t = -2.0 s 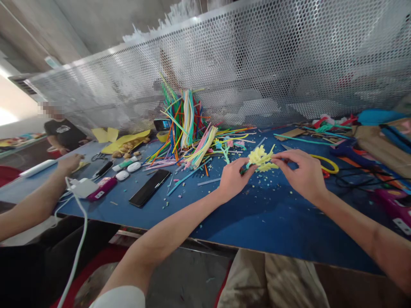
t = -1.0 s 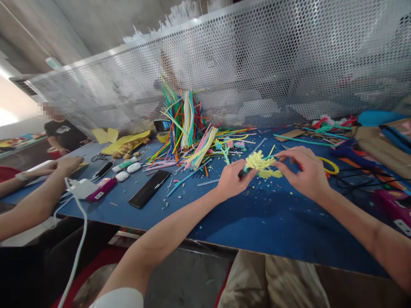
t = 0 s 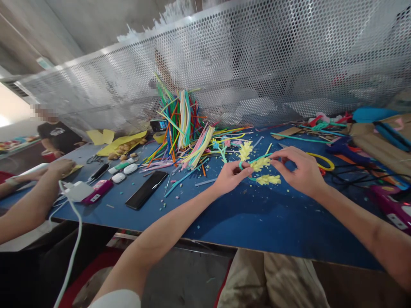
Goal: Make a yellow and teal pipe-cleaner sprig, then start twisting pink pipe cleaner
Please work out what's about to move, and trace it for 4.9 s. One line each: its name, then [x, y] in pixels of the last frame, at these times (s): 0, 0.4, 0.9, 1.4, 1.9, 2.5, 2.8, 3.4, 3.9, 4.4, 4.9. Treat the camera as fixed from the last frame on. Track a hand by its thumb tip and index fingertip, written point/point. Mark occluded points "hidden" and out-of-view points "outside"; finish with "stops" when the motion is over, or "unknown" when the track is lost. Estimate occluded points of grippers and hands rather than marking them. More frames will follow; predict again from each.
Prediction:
yellow and teal pipe-cleaner sprig: [256, 166] [256, 167] [256, 164] [255, 164] [255, 164] [253, 161] [253, 161] [251, 160] [249, 160] [252, 163] [253, 169]
left hand: [254, 170]/[251, 176] [251, 172]/[251, 167] [256, 171]/[250, 174] [255, 172]/[251, 174] [255, 171]/[251, 174] [252, 169]/[248, 172] [252, 168]/[246, 173] [255, 170]/[254, 174] [251, 168]/[250, 175] [252, 172]/[248, 177] [252, 175]/[247, 177]
right hand: [274, 162]/[272, 160] [273, 165]/[270, 159] [272, 166]/[271, 161] [271, 168]/[270, 167] [274, 164]/[273, 163] [273, 165]/[270, 162] [270, 168]/[267, 167] [271, 168]/[266, 160] [274, 165]/[266, 165] [272, 166]/[270, 168] [273, 167]/[270, 170]

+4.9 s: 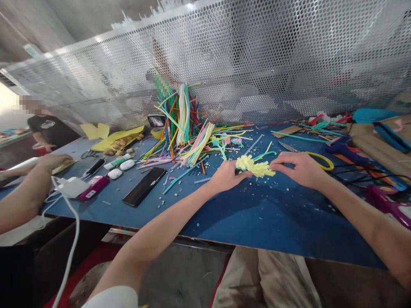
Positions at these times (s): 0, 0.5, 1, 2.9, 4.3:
yellow and teal pipe-cleaner sprig: [253, 167] [254, 171] [252, 168] [249, 160] [242, 156]
left hand: [252, 173]/[247, 175] [245, 175]/[247, 172] [243, 174]/[248, 169] unknown
right hand: [274, 166]/[271, 169] [266, 172]/[265, 169] [263, 169]/[268, 173] [265, 172]/[260, 167] [270, 163]/[269, 157]

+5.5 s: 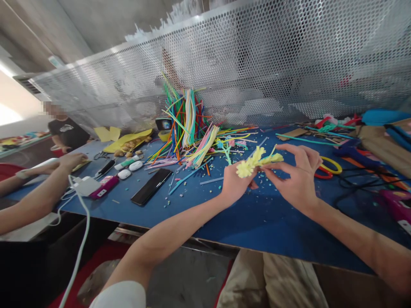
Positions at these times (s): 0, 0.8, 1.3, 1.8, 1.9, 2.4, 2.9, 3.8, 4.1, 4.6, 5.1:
yellow and teal pipe-cleaner sprig: [255, 161] [250, 160] [249, 160] [246, 159] [247, 159] [251, 160] [254, 163] [257, 163] [260, 179] [259, 173] [258, 178]
left hand: [259, 168]/[257, 172] [256, 166]/[256, 169] [259, 168]/[258, 171] [259, 167]/[260, 174] [260, 167]/[260, 175] [259, 169]/[256, 175] [260, 170]/[261, 178] [257, 173]/[254, 174] [255, 178]/[257, 172] [258, 180]/[252, 185] [260, 185]/[249, 190]
right hand: [266, 168]/[267, 167] [274, 162]/[275, 159] [273, 165]/[274, 161] [277, 160]/[280, 156] [277, 160]/[280, 154] [271, 165]/[272, 162] [271, 166]/[274, 166] [275, 167]/[273, 158] [274, 170]/[268, 167] [267, 180]/[269, 182] [270, 190]/[268, 191]

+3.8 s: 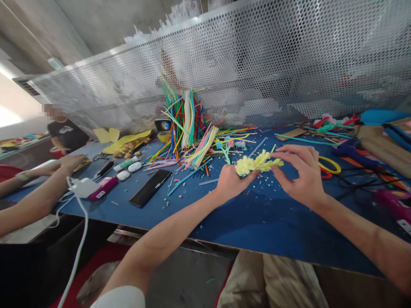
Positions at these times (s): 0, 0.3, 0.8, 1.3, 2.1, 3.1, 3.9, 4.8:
yellow and teal pipe-cleaner sprig: [256, 163] [259, 179] [258, 174] [257, 178] [256, 173] [253, 163] [254, 162] [250, 161]
left hand: [256, 173]/[253, 174] [254, 179]/[256, 173] [257, 180]/[251, 186] [259, 186]/[249, 191] [262, 185]/[252, 193] [265, 177]/[262, 185] [264, 176]/[264, 182] [262, 174]/[262, 181]
right hand: [274, 167]/[272, 159] [273, 171]/[267, 167] [266, 180]/[268, 183] [269, 191]/[267, 192] [268, 184]/[265, 185] [276, 169]/[270, 169] [276, 170]/[277, 174] [277, 166]/[274, 163]

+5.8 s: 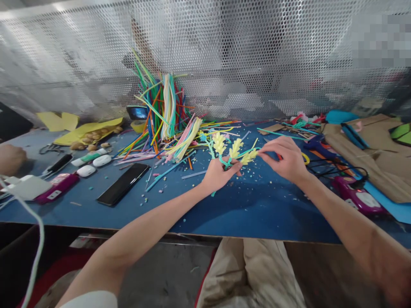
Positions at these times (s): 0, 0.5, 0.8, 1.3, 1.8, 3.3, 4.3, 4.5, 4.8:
yellow and teal pipe-cleaner sprig: [232, 153] [232, 152] [233, 153] [232, 153] [234, 154] [242, 164] stops
left hand: [242, 165]/[240, 174] [236, 161]/[235, 166] [235, 161]/[235, 168] [238, 163]/[237, 166] [239, 164]/[239, 168] [247, 177]/[244, 182] [244, 169]/[240, 165] [247, 181]/[242, 174] [246, 181]/[241, 173]
right hand: [261, 156]/[259, 154] [256, 154]/[256, 155] [254, 156]/[254, 157] [254, 156]/[255, 154] [255, 155]/[256, 157] [258, 166]/[259, 169] [259, 170]/[258, 174] stops

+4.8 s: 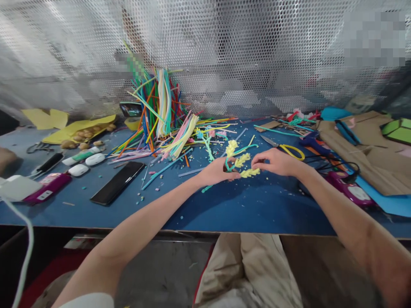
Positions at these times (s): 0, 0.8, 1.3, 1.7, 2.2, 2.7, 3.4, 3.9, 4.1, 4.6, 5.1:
left hand: [242, 177]/[238, 170] [242, 180]/[242, 168] [241, 176]/[240, 164] [238, 175]/[237, 159] [236, 180]/[240, 162] [235, 178]/[238, 160] [235, 180]/[240, 161] [235, 180]/[240, 162] [235, 181]/[240, 162] [235, 178]/[238, 160] [241, 168]/[241, 165]
right hand: [255, 168]/[253, 170] [255, 171]/[250, 173] [257, 165]/[250, 166] [256, 173]/[252, 173] [253, 177]/[248, 178] [253, 172]/[248, 172] [254, 171]/[248, 172] [253, 171]/[248, 173] [253, 171]/[247, 173] [255, 167]/[250, 167] [253, 163]/[249, 162]

